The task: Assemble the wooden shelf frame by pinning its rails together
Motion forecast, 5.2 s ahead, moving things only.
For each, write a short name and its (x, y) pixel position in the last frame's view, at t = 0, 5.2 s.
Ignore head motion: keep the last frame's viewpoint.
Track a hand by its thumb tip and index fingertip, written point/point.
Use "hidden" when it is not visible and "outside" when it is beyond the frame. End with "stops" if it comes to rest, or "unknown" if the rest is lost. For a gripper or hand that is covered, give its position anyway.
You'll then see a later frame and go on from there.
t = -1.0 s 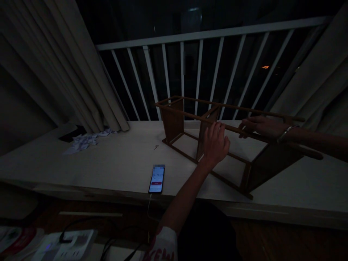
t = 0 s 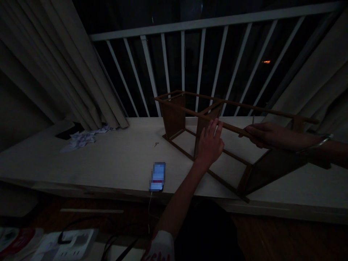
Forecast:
wooden shelf frame: (208, 130) (199, 129)
left hand: (220, 140)/(224, 123) (163, 184)/(153, 181)

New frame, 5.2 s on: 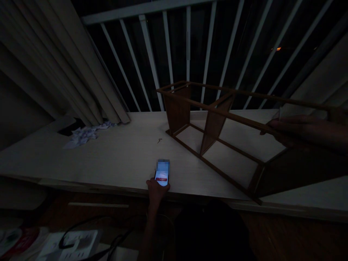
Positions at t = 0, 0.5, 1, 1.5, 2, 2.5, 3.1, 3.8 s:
smartphone with charging cable: (162, 173) (174, 180) (186, 198) (185, 201) (189, 207) (197, 208) (202, 210) (201, 214)
thin metal hex key: (279, 114) (289, 111) hidden hidden hidden hidden outside outside
left hand: (168, 185)/(157, 180) (183, 200)/(164, 186) (197, 226)/(172, 206) (197, 232)/(169, 210) (202, 238)/(171, 216) (211, 244)/(179, 215) (202, 250)/(182, 216) (218, 254)/(183, 218)
right hand: (268, 123)/(268, 133) (274, 124)/(274, 137) (285, 121)/(271, 130) (292, 120)/(273, 130) (300, 115)/(279, 120) outside/(231, 248) outside outside

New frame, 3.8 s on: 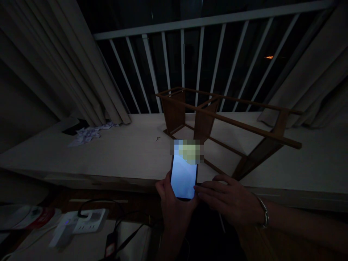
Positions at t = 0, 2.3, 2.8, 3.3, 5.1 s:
smartphone with charging cable: (184, 170) (154, 162) stops
left hand: (193, 190)/(173, 172) (159, 170)/(150, 166) (160, 170)/(149, 165) (159, 169)/(146, 166) unknown
right hand: (209, 203)/(200, 197) (258, 132)/(246, 125) stops

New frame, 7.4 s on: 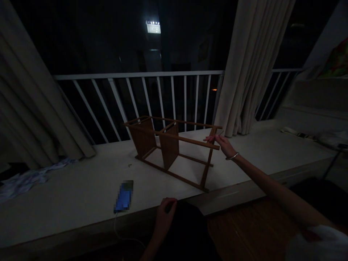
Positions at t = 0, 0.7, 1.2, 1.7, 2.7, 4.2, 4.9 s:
wooden shelf frame: (170, 146) (169, 147) (167, 148) (165, 150) stops
thin metal hex key: hidden hidden hidden hidden (219, 155) (212, 161) (214, 162)
small metal screw: hidden hidden (183, 199) (187, 177) (188, 172) (186, 172) hidden
left hand: (176, 202)/(176, 202) (184, 213)/(186, 212) (184, 201)/(184, 197) (187, 180)/(187, 177) (189, 175)/(186, 170) (186, 175)/(185, 171) (193, 157)/(193, 157)
right hand: (217, 136)/(211, 142) (219, 138)/(212, 144) (215, 145)/(207, 151) (209, 149)/(200, 155) (213, 154)/(202, 155) (205, 162)/(197, 166) (206, 162)/(198, 166)

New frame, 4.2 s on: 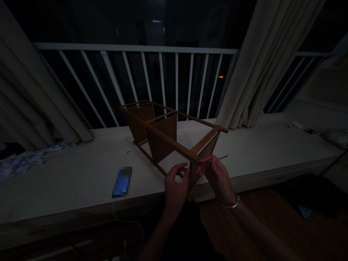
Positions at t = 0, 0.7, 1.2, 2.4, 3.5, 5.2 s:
wooden shelf frame: (163, 139) (169, 136) (170, 136) (160, 143) (157, 145) (154, 144)
thin metal hex key: (221, 158) (224, 160) (224, 159) (223, 158) (224, 158) (211, 161)
left hand: (188, 170)/(188, 165) (199, 152)/(198, 152) (193, 155)/(197, 153) (190, 158)/(200, 154) (194, 161)/(203, 156) (196, 164)/(199, 153)
right hand: (213, 159)/(202, 162) (215, 159)/(204, 162) (215, 158)/(205, 162) (215, 159)/(206, 161) (216, 158)/(209, 160) (203, 160)/(195, 153)

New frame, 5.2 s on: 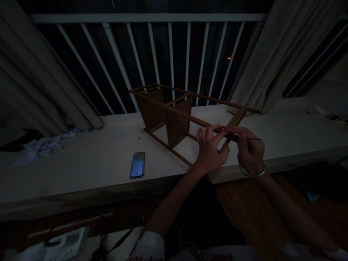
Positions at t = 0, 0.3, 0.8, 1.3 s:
thin metal hex key: (252, 139) (250, 144) (256, 149) (256, 148)
left hand: (228, 145)/(230, 133) (220, 141)/(227, 131) (220, 141)/(229, 131) (150, 163)/(145, 159)

